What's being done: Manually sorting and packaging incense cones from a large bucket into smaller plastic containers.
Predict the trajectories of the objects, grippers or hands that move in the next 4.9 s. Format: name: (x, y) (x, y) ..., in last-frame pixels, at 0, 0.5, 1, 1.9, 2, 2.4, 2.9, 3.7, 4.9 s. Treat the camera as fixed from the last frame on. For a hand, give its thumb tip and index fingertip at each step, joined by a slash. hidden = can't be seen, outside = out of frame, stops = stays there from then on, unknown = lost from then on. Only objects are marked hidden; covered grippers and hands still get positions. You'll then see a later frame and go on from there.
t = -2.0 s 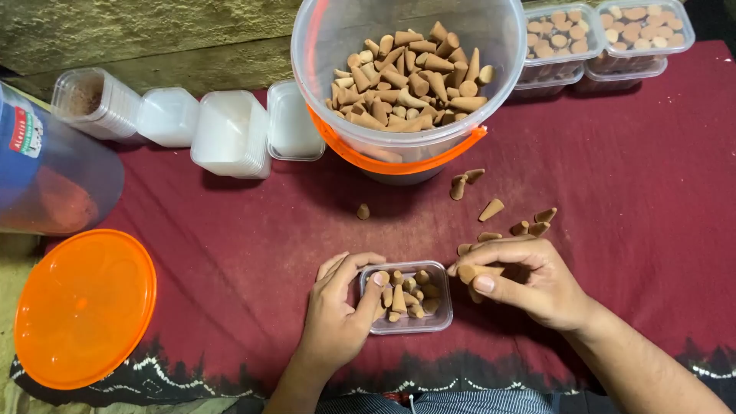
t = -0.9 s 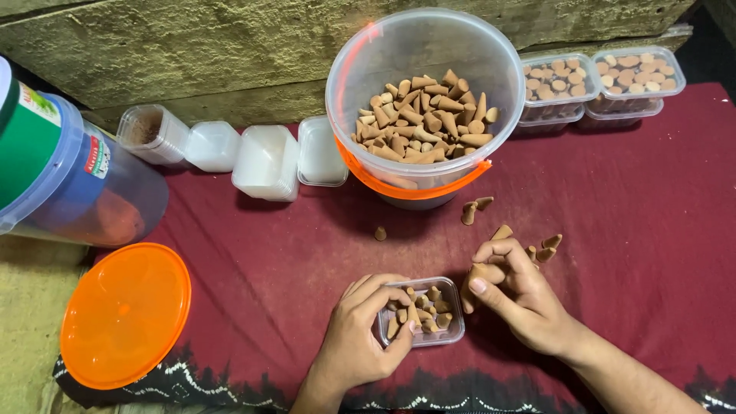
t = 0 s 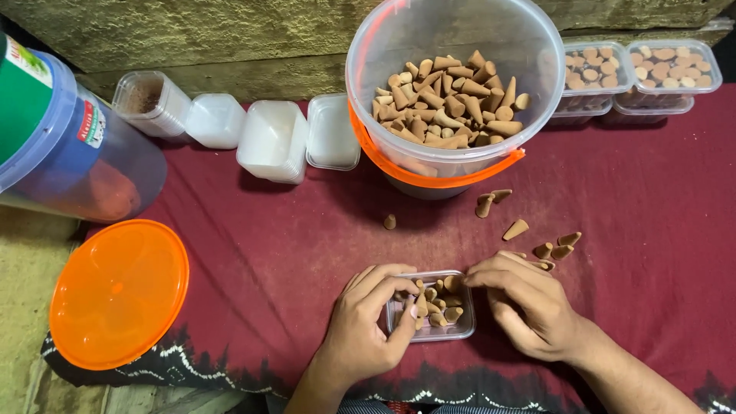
brown incense cone: (515, 229) (515, 229) (515, 229) (504, 241) (500, 245) (452, 296) (451, 297) hidden hidden
brown incense cone: (495, 263) (495, 263) (495, 263) (495, 263) (495, 263) (493, 264) (490, 265) (445, 296) (431, 300)
left hand: (411, 308)/(416, 295) (414, 295)/(413, 293) (415, 296)/(423, 289) (413, 302)/(415, 292) (415, 309)/(418, 292) (419, 313)/(424, 297) (420, 314)/(424, 295) (421, 313)/(424, 295) (429, 320)/(431, 307)
right hand: (495, 291)/(469, 282) (457, 326)/(464, 313) (475, 286)/(479, 277) (508, 250)/(498, 233) (502, 252)/(499, 234) (473, 316)/(463, 305) (490, 287)/(483, 258) (450, 310)/(448, 295) (513, 256)/(513, 245)

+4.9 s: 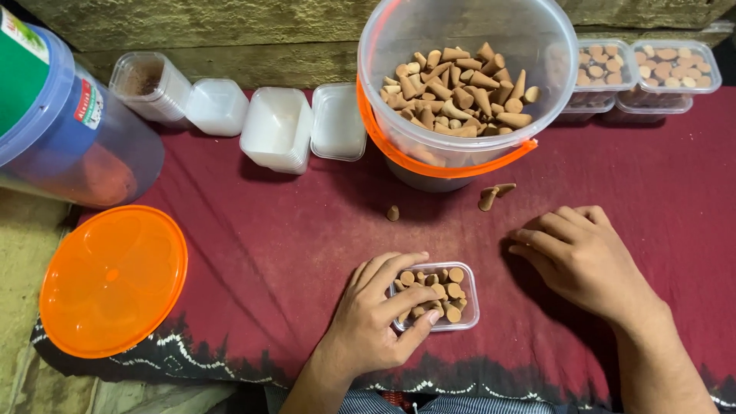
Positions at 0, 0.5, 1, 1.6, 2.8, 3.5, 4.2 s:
brown incense cone: (392, 213) (392, 213) (392, 213) (392, 213) (397, 282) hidden hidden
brown incense cone: (486, 200) (486, 200) (486, 206) (481, 233) (481, 233) (464, 236) (460, 323)
left hand: (435, 311)/(437, 298) (431, 309)/(435, 297) (410, 285)/(409, 265) (460, 297)/(466, 274) (399, 289)/(401, 277) (407, 304)/(408, 297) (450, 332)/(463, 326)
right hand: (516, 250)/(516, 239) (446, 298)/(446, 283) (491, 218)/(486, 187) (483, 286)/(485, 273) (475, 317)/(478, 309) (472, 243)/(461, 230) (469, 331)/(477, 323)

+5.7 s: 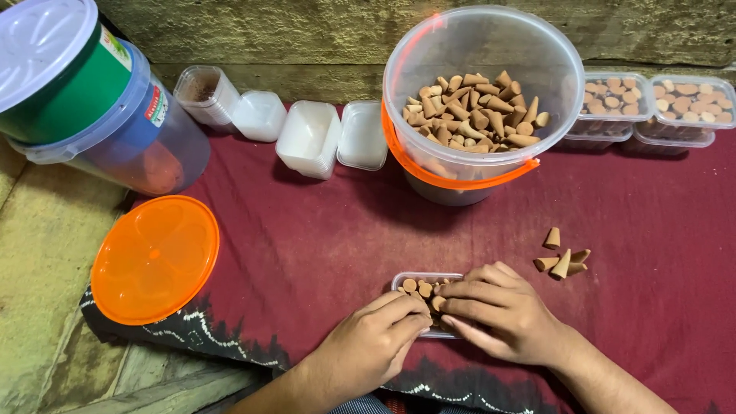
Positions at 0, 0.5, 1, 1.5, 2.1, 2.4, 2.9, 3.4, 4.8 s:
brown incense cone: (552, 238) (552, 238) (552, 238) (552, 238) (552, 238) (552, 238) (552, 238) (552, 238) (531, 235)
pale tan incense cone: (561, 265) (562, 264) (563, 263) (500, 278) (516, 260) (527, 306) (518, 355) (518, 355) hidden
left hand: (420, 323)/(429, 325) (447, 335)/(432, 325) (420, 335)/(406, 306) (434, 324)/(426, 315) (493, 290)/(488, 277) (405, 292)/(404, 278) (400, 294)/(404, 282) (406, 306)/(404, 302) (509, 371)/(534, 355)
right hand: (443, 319)/(438, 302) (482, 281)/(486, 257) (546, 280)/(564, 262) (495, 298)/(497, 268) (504, 275)/(522, 254) (505, 266)/(517, 263) (484, 298)/(487, 289) (485, 313)/(493, 305) (550, 245)/(527, 226)

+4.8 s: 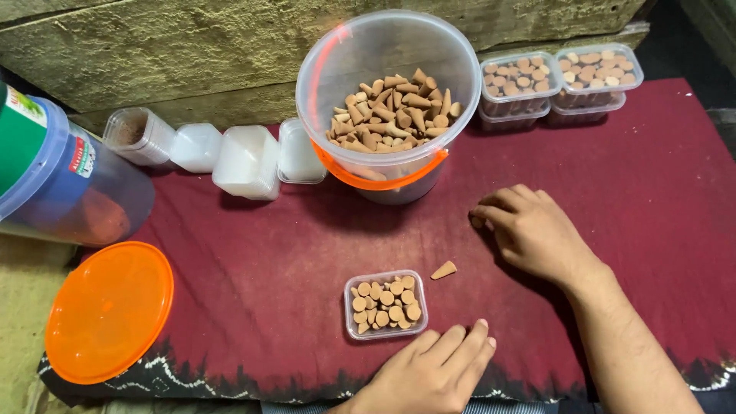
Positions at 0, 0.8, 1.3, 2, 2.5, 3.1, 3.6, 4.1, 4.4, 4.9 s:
brown incense cone: (476, 221) hidden hidden hidden hidden (416, 291) (409, 290) (403, 280) (398, 286) (398, 292)
pale tan incense cone: hidden (408, 339) (384, 322) stops
left hand: (468, 360)/(490, 339) (399, 350)/(408, 345) (378, 325)/(377, 320) (396, 337)/(386, 324) (385, 342)/(359, 310) (395, 336)/(369, 299) (416, 332)/(409, 308) (421, 332)/(405, 308) (380, 316)/(366, 279) (399, 324)/(389, 300)
right hand: (497, 227)/(473, 213) (468, 232)/(468, 223) (459, 240)/(461, 234) (458, 246)/(458, 237) (459, 250)/(461, 237) (427, 304)/(422, 294) (419, 304)/(419, 297) (414, 295)/(417, 283) (420, 298)/(416, 286) (416, 306)/(416, 295)

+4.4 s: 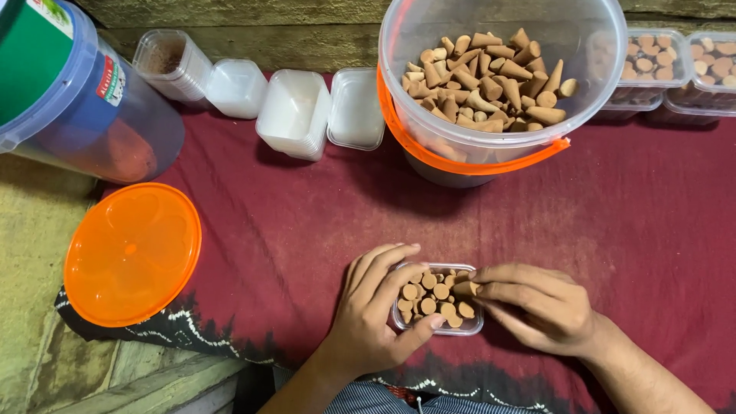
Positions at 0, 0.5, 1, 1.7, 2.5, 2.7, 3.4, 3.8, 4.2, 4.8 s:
brown incense cone: hidden hidden hidden hidden hidden hidden (502, 265) (463, 292) (468, 283) (467, 286)
left hand: (438, 317)/(423, 271) (454, 326)/(448, 299) (453, 327)/(443, 298) (454, 326)/(444, 298) (457, 326)/(438, 286) (457, 327)/(436, 282) (397, 294)/(408, 260) (407, 297)/(416, 271) (416, 304)/(432, 258) (431, 294)/(434, 267)
right hand: (480, 302)/(479, 288) (474, 310)/(477, 298) (472, 310)/(469, 296) (474, 308)/(472, 302) (463, 316)/(470, 315) (458, 316)/(465, 313) (518, 277)/(505, 253) (472, 306)/(479, 288) (475, 296)/(487, 280) (479, 297)/(487, 284)

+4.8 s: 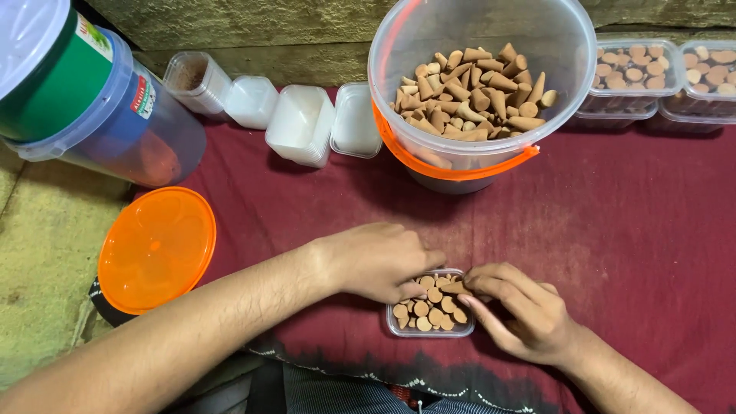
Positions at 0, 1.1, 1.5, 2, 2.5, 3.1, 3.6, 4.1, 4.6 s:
small clear plastic container: (430, 304) (455, 296) (455, 298) (455, 291) (450, 289) (445, 276) (441, 265) stops
brown incense cone: (454, 287) (439, 300) (437, 299) (441, 299) hidden hidden hidden hidden hidden
left hand: (421, 294)/(426, 269) (437, 296)/(406, 300) (439, 294)/(404, 302) (436, 286)/(400, 301) (437, 297)/(400, 302) (559, 314)/(547, 219) (571, 359)/(592, 244) (576, 383)/(638, 266) (564, 390)/(610, 274)
right hand: (462, 297)/(470, 285) (448, 319)/(446, 308) (433, 316)/(440, 304) (441, 318)/(443, 307) (449, 335)/(440, 300) (563, 220)/(571, 179) (619, 219)/(632, 177) (683, 200)/(696, 166) (680, 197)/(699, 161)

